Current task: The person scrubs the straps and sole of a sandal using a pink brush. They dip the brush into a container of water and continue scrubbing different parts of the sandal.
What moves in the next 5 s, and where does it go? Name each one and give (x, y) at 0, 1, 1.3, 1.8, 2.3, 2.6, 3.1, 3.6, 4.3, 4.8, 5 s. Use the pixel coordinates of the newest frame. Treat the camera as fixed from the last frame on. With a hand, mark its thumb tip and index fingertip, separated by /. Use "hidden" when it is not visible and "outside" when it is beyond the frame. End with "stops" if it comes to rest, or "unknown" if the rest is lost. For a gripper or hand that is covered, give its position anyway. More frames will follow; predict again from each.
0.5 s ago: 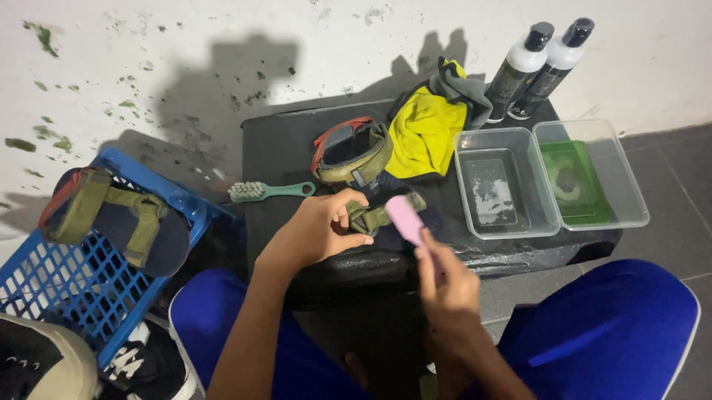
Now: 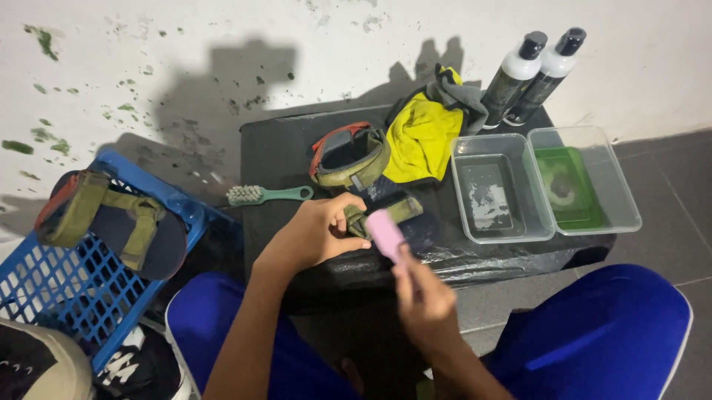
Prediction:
pink brush: (390, 242) (394, 237) (408, 227) (392, 238) (420, 224) (414, 225) (390, 238) (399, 234) (442, 227) stops
olive-strapped sandal with orange heel trim: (367, 188) (365, 185) (364, 184) (365, 184) (364, 185) (366, 185) (366, 187) (365, 183) (371, 180) stops
left hand: (359, 252)/(361, 216) (359, 251)/(361, 215) (360, 250)/(360, 213) (359, 249)/(361, 213) (360, 249)/(362, 214) (360, 250)/(362, 214) (360, 252)/(361, 219) (361, 249)/(363, 214) (415, 212)/(411, 194) (412, 209)/(407, 210) (417, 203)/(413, 182)
right hand: (400, 272)/(405, 251) (404, 266)/(407, 248) (417, 257)/(422, 237) (405, 265)/(409, 252) (427, 253)/(433, 233) (421, 253)/(426, 235) (401, 266)/(408, 255) (411, 263)/(418, 244) (446, 260)/(456, 235) stops

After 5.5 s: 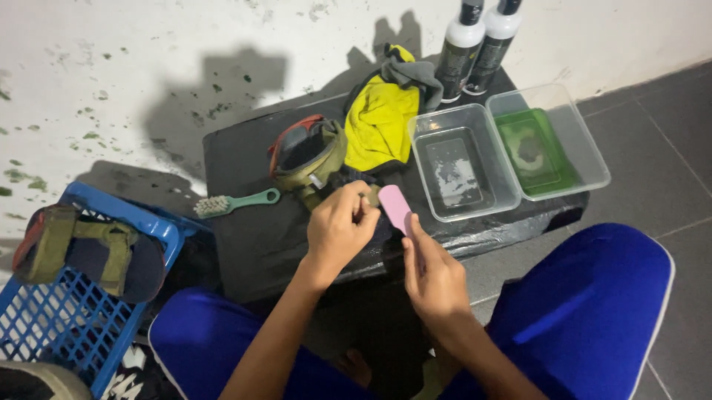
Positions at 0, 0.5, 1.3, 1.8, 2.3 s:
pink brush: (399, 216) (472, 185) (378, 223) (390, 211) (391, 204)
left hand: (362, 199)/(371, 190) (365, 197)/(370, 198) (350, 207)/(353, 209) stops
right hand: (405, 244)/(410, 217) (476, 205)/(487, 188) (387, 251)/(389, 226) (397, 239)/(399, 217) (400, 228)/(401, 207)

